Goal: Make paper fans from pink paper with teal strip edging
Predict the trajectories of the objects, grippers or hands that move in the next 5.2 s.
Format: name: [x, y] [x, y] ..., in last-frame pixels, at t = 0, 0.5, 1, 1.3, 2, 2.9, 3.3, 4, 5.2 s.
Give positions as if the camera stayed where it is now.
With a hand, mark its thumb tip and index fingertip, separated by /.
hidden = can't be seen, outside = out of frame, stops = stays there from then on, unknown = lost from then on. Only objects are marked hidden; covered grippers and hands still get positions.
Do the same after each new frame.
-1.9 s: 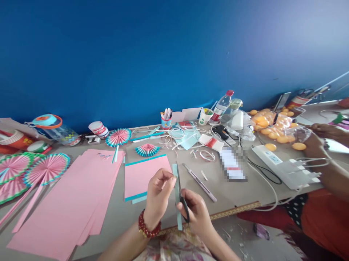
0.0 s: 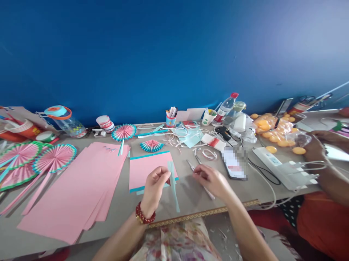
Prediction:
light teal paper strip: [173, 188] [164, 192] [138, 201] [124, 204] [159, 198] [159, 195] [152, 197] [158, 197] [158, 197]
light teal paper strip: [175, 186] [168, 189] [150, 148] [147, 146] [149, 148] [149, 148] [149, 148] [149, 148] [154, 176]
light teal paper strip: [142, 192] [142, 192] [142, 192] [142, 192] [142, 192] [142, 192] [151, 186] [156, 185] [156, 185]
left hand: [170, 172]/[169, 179] [156, 173]/[156, 177] [135, 180]/[137, 186] [135, 183]/[138, 184] [152, 184]/[155, 186] [138, 202]/[147, 196] [139, 208]/[147, 202] [136, 196]/[143, 192] [160, 169]/[166, 171]
right hand: [194, 176]/[195, 177] [163, 181]/[167, 182] [160, 149]/[159, 150] [154, 147]/[151, 147] [155, 161]/[153, 160] [191, 157]/[188, 158] [171, 194]/[168, 188] [160, 154]/[158, 152] [151, 159]/[158, 163]

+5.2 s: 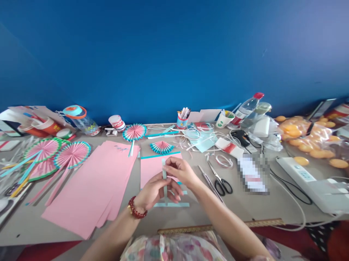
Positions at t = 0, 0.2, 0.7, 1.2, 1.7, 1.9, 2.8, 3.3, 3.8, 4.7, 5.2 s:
light teal paper strip: [165, 185] [166, 181] [167, 170] [174, 179] [197, 172] [190, 164] stops
thin roll of double-sided tape: hidden hidden hidden hidden hidden hidden [203, 126] [203, 126] [201, 126] [176, 184] [177, 183]
left hand: [171, 177]/[177, 179] [164, 171]/[171, 176] [164, 171]/[164, 177] [175, 184]/[174, 191] [154, 176]/[155, 180] [147, 175]/[150, 177] [155, 193]/[158, 193] [140, 190]/[143, 188] [142, 188]/[145, 188] [159, 188]/[161, 185] [159, 189]/[158, 193]
right hand: [163, 166]/[168, 170] [167, 164]/[173, 168] [169, 166]/[174, 172] [175, 169]/[177, 170] [193, 154]/[193, 155] [194, 150]/[191, 148] [197, 158]/[194, 158] [193, 138]/[191, 138] [201, 121]/[201, 125] [186, 198]/[179, 198] [184, 197]/[180, 197]

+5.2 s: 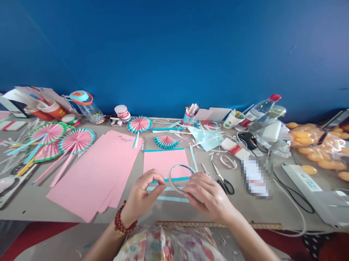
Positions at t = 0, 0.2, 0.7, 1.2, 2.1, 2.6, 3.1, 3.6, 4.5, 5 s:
thin roll of double-sided tape: [182, 179] [187, 181] [210, 196] [208, 188] [200, 188] [200, 183] stops
left hand: [164, 183]/[163, 186] [164, 186]/[164, 191] [162, 185]/[161, 192] [161, 183]/[160, 187] [151, 188]/[151, 191] [148, 185]/[147, 189] [147, 185]/[148, 189] [147, 186]/[148, 189] stops
right hand: [188, 193]/[185, 193] [189, 193]/[190, 193] [208, 197]/[205, 195] [202, 189]/[201, 192] [191, 190]/[192, 194] [190, 187]/[191, 190] stops

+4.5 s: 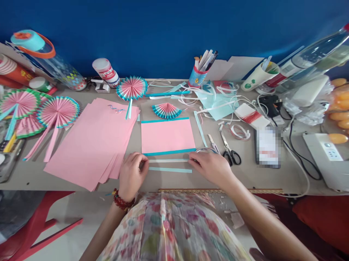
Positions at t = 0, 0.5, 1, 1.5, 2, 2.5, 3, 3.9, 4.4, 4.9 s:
left hand: [145, 161]/[147, 163] [146, 161]/[147, 163] [146, 161]/[146, 163] [146, 161]/[146, 163] [144, 163]/[150, 158] [177, 179]/[185, 167] [178, 183]/[185, 167] [186, 181]/[186, 168] [186, 184]/[186, 168] [189, 192]/[192, 168]
right hand: [192, 159]/[195, 163] [192, 158]/[194, 162] [191, 158]/[194, 162] [191, 157]/[195, 162] [191, 157]/[195, 161] [192, 158]/[194, 160] [202, 161]/[197, 157] [197, 158]/[195, 159] [197, 158]/[196, 160] [197, 164]/[196, 165]

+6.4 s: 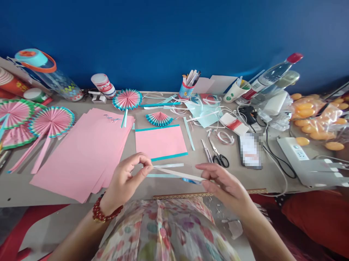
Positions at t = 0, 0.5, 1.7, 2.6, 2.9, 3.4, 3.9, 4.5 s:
thin roll of double-sided tape: [197, 181] [200, 176] [202, 172] stops
left hand: [149, 165]/[149, 170] [139, 173]/[138, 178] stops
right hand: [203, 180]/[196, 168] [197, 179]/[195, 179] [192, 178]/[191, 179] [190, 175]/[192, 178] [190, 174]/[193, 178] [189, 175]/[191, 176] [189, 174]/[191, 177] [192, 176]/[190, 178]

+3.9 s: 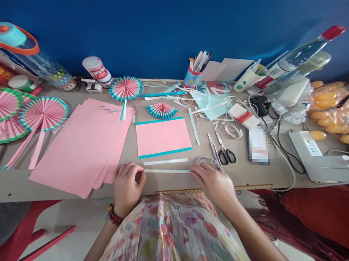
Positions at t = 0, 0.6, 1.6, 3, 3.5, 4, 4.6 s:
thin roll of double-sided tape: [207, 166] [206, 166] [207, 166] [207, 167] [208, 168] [209, 170] [216, 177]
left hand: [142, 171]/[142, 174] [142, 171]/[142, 173] [142, 171]/[142, 173] [179, 183]/[187, 181] [183, 187]/[187, 179] [185, 203]/[192, 178] [186, 201]/[191, 177]
right hand: [194, 170]/[196, 173] [196, 172]/[194, 174] [193, 170]/[195, 172] [198, 173]/[197, 173] [196, 171]/[196, 175] [196, 175]/[195, 177] [204, 180]/[200, 180]

